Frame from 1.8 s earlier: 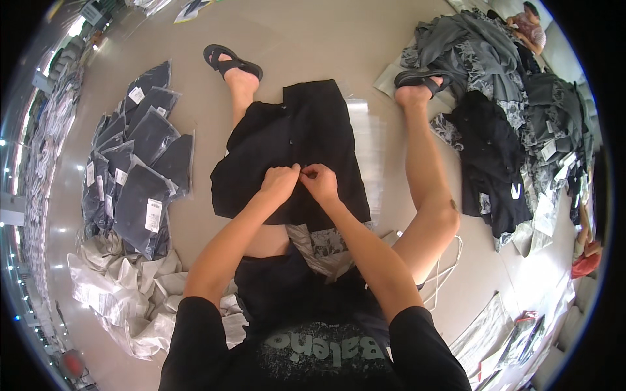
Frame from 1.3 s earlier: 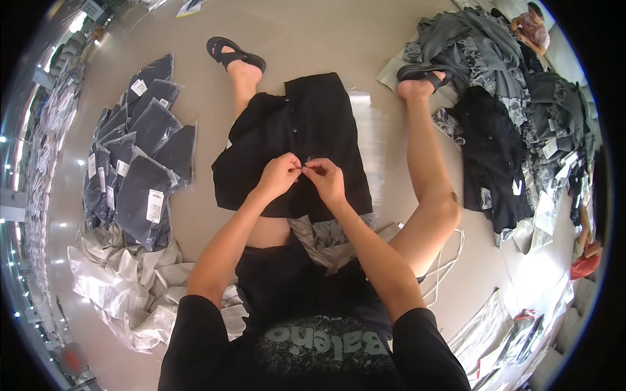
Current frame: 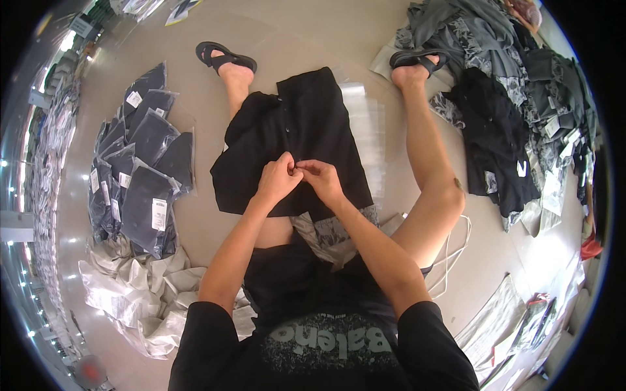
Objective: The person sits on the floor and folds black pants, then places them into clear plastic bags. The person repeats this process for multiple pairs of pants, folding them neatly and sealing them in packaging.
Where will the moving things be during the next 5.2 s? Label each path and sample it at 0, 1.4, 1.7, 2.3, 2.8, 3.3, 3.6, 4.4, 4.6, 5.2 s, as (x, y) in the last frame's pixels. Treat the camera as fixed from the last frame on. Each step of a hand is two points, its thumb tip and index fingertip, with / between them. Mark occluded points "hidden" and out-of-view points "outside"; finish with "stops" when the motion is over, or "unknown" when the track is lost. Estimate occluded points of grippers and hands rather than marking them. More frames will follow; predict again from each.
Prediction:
left hand: (297, 170)/(289, 167) (287, 166)/(283, 161) (290, 172)/(286, 167) (290, 167)/(282, 162) (290, 168)/(283, 167) (290, 173)/(285, 173) (294, 175)/(289, 177) (283, 170)/(284, 166) stops
right hand: (300, 171)/(298, 167) (300, 172)/(300, 165) (299, 174)/(300, 167) (298, 174)/(297, 168) (297, 172)/(296, 167) (306, 171)/(306, 171) (329, 65)/(327, 61) (295, 178)/(297, 173) (292, 179)/(292, 174) (288, 177)/(290, 171)

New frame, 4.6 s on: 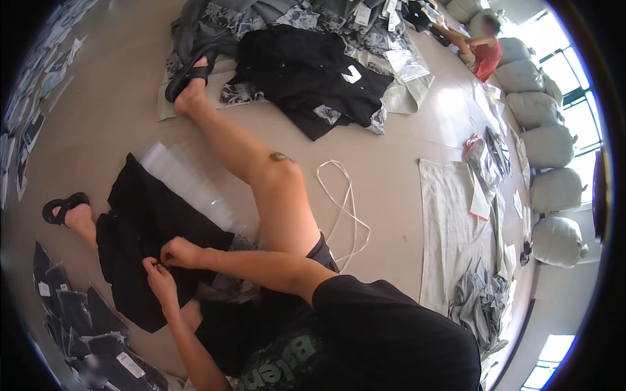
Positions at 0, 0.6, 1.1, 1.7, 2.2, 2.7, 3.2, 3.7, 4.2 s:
left hand: (157, 265)/(154, 260) (157, 263)/(155, 264) (157, 260)/(162, 266) (167, 258)/(173, 259) (167, 258)/(176, 259) (165, 261)/(173, 262) (168, 263)/(170, 265) (171, 260)/(169, 258) (193, 277)/(181, 273)
right hand: (169, 265)/(166, 261) (166, 266)/(164, 260) (166, 265)/(164, 259) (171, 259)/(168, 255) (172, 258)/(168, 255) (172, 260)/(167, 255) (171, 261)/(171, 259) (173, 263)/(170, 260) (178, 250)/(170, 251)

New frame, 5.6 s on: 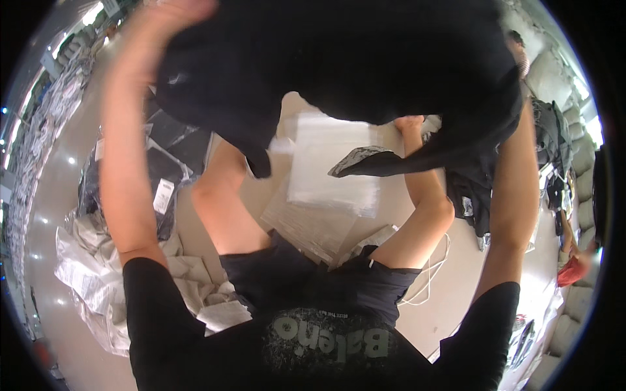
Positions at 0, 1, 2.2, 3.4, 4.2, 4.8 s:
black buttoned garment with patterned trim: (342, 59) (323, 151) (323, 151) (324, 159) (321, 106) (319, 44)
left hand: (229, 16)/(236, 15) (281, 137)/(280, 135) (210, 124)/(203, 124) (281, 119)/(269, 112) (272, 81)/(271, 73) outside
right hand: (472, 19)/(448, 11) (345, 137)/(342, 130) (335, 166)/(336, 162) (351, 104)/(356, 98) (386, 58)/(381, 54) (426, 17)/(419, 16)

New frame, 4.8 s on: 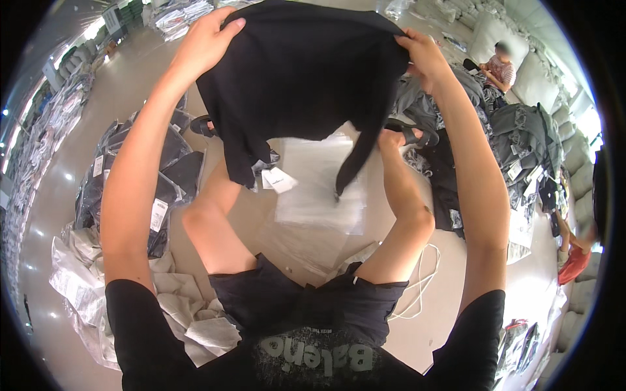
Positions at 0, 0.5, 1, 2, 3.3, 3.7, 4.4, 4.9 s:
black buttoned garment with patterned trim: (301, 70) (313, 84) (291, 103) (314, 186) (320, 179) (316, 181) (316, 180) (314, 198)
left hand: (244, 20)/(240, 14) (225, 12)/(225, 13) (303, 39)/(228, 1) (294, 141)/(279, 134) (338, 211)/(329, 202) (332, 193)/(329, 180) (331, 198)/(334, 186) (314, 191)/(314, 183)
right hand: (398, 36)/(392, 36) (381, 32)/(382, 41) (358, 17)/(340, 9) (351, 179)/(350, 176) (349, 180)/(351, 165) (332, 174)/(330, 175) (322, 122)/(323, 125) (360, 206)/(350, 204)

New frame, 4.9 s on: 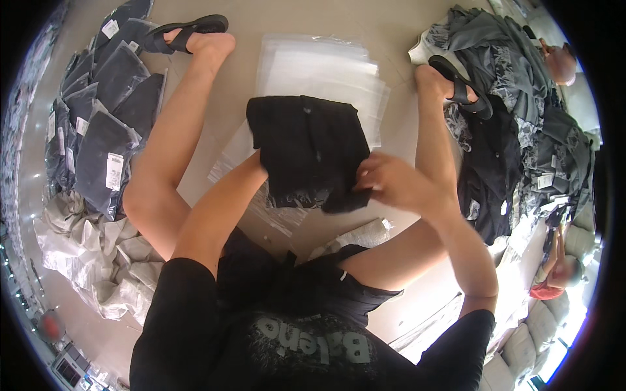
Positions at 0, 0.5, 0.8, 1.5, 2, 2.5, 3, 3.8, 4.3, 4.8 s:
black buttoned garment with patterned trim: (311, 152) (303, 161) (309, 154) (308, 143) (317, 132) (294, 156) (291, 150) (291, 151) (296, 155) (310, 151)
left hand: (314, 135)/(316, 122) (268, 125)/(268, 124) (272, 118)/(263, 111) (296, 153)/(298, 157) (300, 166)/(283, 163) (247, 154)/(248, 154) (250, 148)/(257, 150) (267, 152)/(256, 136) (294, 155)/(276, 141) (310, 181)/(313, 158)
right hand: (373, 191)/(361, 186) (350, 130)/(363, 126) (359, 129)/(373, 117) (298, 184)/(306, 149) (314, 158)/(319, 146) (282, 198)/(271, 178) (267, 156)/(256, 135) (313, 137)/(321, 128) (293, 146)/(308, 133) (305, 139)/(328, 133)

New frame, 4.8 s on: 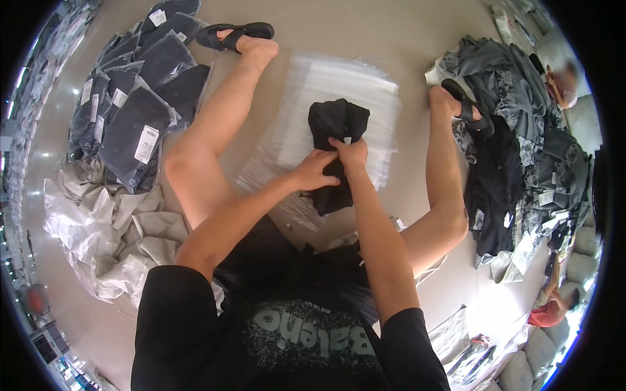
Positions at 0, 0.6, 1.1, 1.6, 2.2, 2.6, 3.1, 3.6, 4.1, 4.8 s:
black buttoned garment with patterned trim: (335, 152) (406, 141) (355, 215) (348, 200) (341, 200) (342, 204) (344, 202) (352, 173) (312, 188) (316, 170)
clear plastic bag: hidden (323, 125) (331, 112) (341, 107) (343, 113) (346, 115) (327, 106) (328, 102) (319, 112) (332, 106)
left hand: (335, 176)/(338, 157) (312, 155)/(313, 140) (316, 170)/(320, 165) (293, 152)/(298, 150) (292, 159)/(294, 158) (302, 168)/(304, 170) (254, 146)/(260, 144) (265, 91)/(270, 84) (275, 61)/(277, 53) (279, 115)/(282, 104)
right hand: (331, 140)/(351, 139) (415, 139)/(411, 124) (354, 204)/(343, 186) (340, 188)/(336, 177) (340, 197)/(336, 188) (338, 200)/(335, 193) (340, 194)/(339, 183) (359, 181)/(356, 155) (317, 200)/(309, 165) (319, 158)/(325, 155)

